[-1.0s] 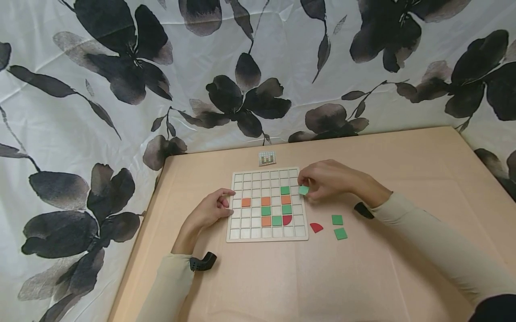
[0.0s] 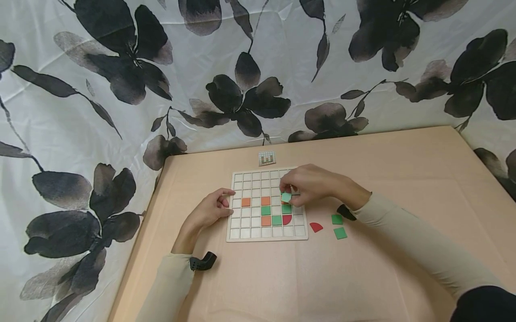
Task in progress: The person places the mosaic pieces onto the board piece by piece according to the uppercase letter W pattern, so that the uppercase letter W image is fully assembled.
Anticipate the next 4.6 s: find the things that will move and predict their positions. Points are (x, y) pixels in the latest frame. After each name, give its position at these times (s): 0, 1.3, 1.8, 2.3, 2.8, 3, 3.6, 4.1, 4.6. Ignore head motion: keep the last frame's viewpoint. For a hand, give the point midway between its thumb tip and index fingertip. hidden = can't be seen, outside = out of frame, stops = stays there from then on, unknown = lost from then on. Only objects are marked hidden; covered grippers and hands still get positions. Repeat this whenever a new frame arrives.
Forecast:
green square mosaic tile: (286, 198) (266, 210) (260, 216) (255, 221) stops
right hand: (287, 198) (266, 210) (260, 218) (254, 221) (255, 222) (258, 221) (284, 213) (306, 217) (313, 226)

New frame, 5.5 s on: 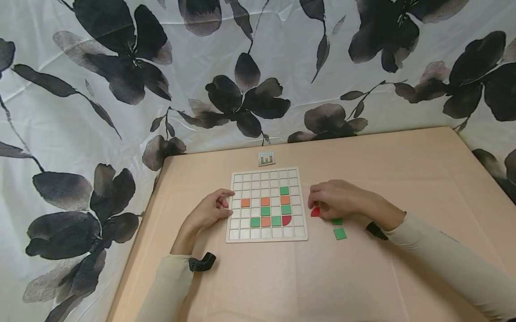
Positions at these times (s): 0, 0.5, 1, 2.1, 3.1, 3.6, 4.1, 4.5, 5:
red quarter-circle mosaic tile: (315, 213) (315, 208) (315, 207) (314, 205) (313, 203) (306, 201) (293, 200) (283, 201) (273, 203)
right hand: (316, 214) (314, 210) (315, 209) (313, 207) (315, 205) (307, 203) (292, 203) (281, 203) (272, 205)

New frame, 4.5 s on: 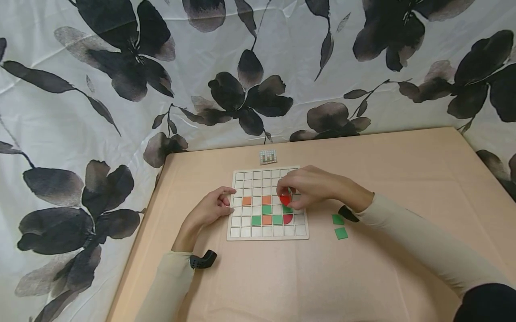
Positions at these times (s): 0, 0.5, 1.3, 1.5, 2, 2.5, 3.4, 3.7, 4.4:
red quarter-circle mosaic tile: (285, 199) (275, 202) (260, 209) (256, 211) (249, 218) (246, 219) stops
right hand: (283, 202) (275, 204) (258, 212) (256, 214) (248, 218) (244, 220) (247, 219) (249, 216) (269, 207)

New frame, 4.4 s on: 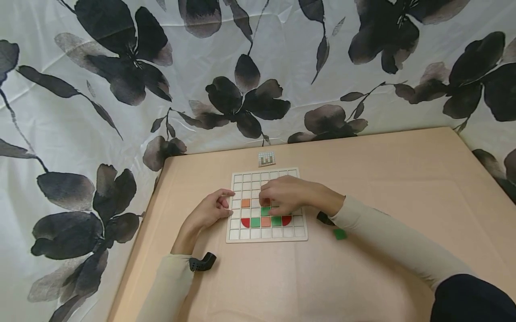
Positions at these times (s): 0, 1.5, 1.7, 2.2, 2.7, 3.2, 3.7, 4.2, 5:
right hand: (266, 210) (327, 213) (333, 215) (341, 223) (338, 229) (338, 229) (339, 228) (338, 224) (335, 216)

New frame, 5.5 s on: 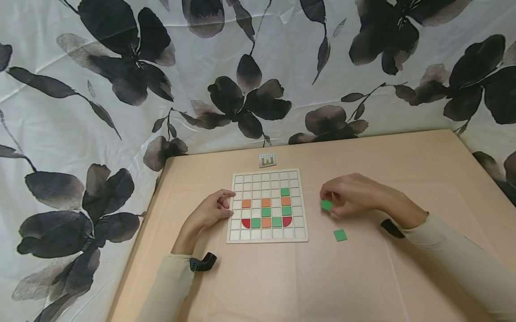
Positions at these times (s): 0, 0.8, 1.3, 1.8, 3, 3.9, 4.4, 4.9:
green square mosaic tile: (327, 205) (319, 202) (309, 198) (296, 197) (276, 202) (261, 205) (255, 208) (250, 211)
right hand: (329, 207) (320, 202) (309, 199) (295, 199) (276, 202) (260, 207) (254, 210) (249, 212)

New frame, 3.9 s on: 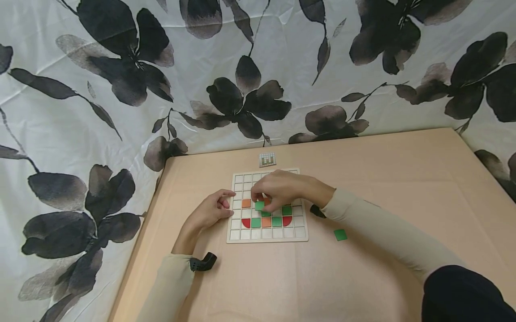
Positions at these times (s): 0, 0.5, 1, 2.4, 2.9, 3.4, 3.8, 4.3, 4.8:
green square mosaic tile: (260, 206) (253, 208) (248, 212) stops
right hand: (258, 208) (251, 210) (247, 212) (245, 211) (253, 206) (272, 201) (286, 202) (303, 199) (319, 206)

